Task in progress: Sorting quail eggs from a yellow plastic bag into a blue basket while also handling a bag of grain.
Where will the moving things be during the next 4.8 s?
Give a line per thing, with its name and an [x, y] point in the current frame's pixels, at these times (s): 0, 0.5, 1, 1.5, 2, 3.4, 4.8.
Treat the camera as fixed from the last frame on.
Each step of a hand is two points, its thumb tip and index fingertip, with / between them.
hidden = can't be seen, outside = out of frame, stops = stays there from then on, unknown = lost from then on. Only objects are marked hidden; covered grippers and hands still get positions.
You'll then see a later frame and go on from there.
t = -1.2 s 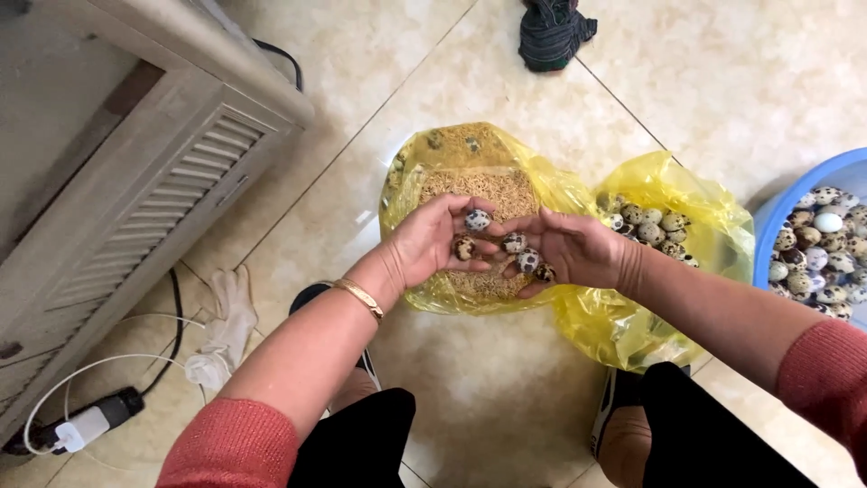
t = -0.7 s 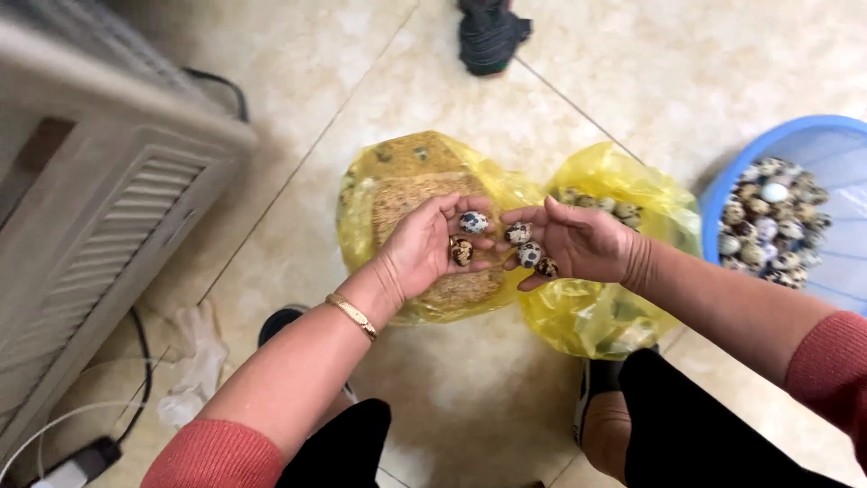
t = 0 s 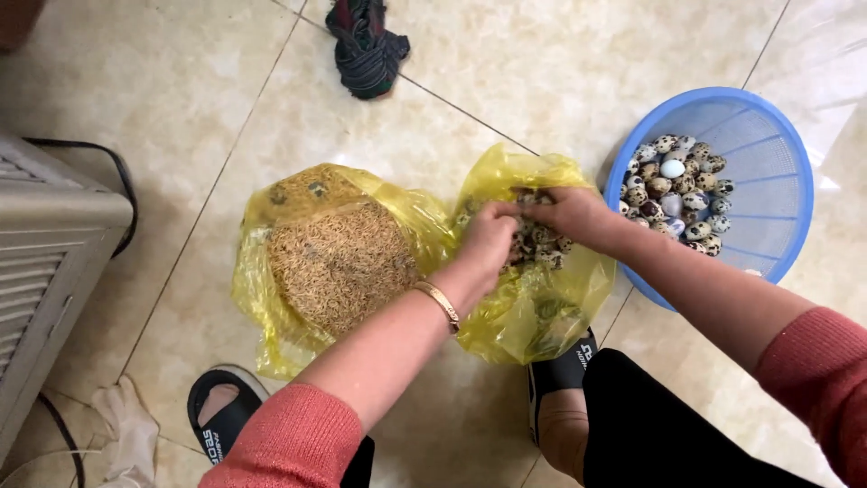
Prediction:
three speckled quail eggs: [532, 202] [515, 220] [513, 222] hidden hidden hidden hidden
left hand: [517, 225]/[521, 210] [514, 233]/[510, 211] [505, 244]/[498, 213] [446, 311]/[472, 281] [321, 235]/[303, 205] [315, 270]/[327, 237] [335, 275]/[331, 255]
right hand: [523, 217]/[531, 199] [526, 229]/[510, 202] [537, 242]/[517, 204] [530, 236]/[510, 211] [356, 214]/[344, 185] [376, 237]/[356, 230] [374, 248]/[370, 236]

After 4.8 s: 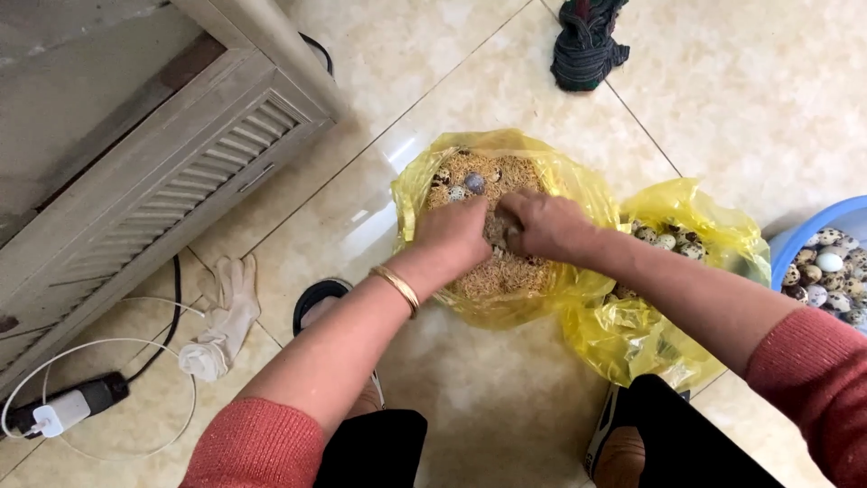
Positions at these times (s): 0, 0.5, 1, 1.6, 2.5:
speckled quail egg: hidden [495, 249] [495, 249] [504, 244] [519, 237]
left hand: [479, 242]/[477, 223] [481, 224]/[481, 220] [484, 211]/[491, 221] [488, 243]/[498, 251] [513, 238]/[513, 232]
right hand: [514, 232]/[512, 220] [522, 226]/[519, 220] [528, 204]/[530, 199] [530, 259]/[526, 232] [542, 265]/[541, 248]

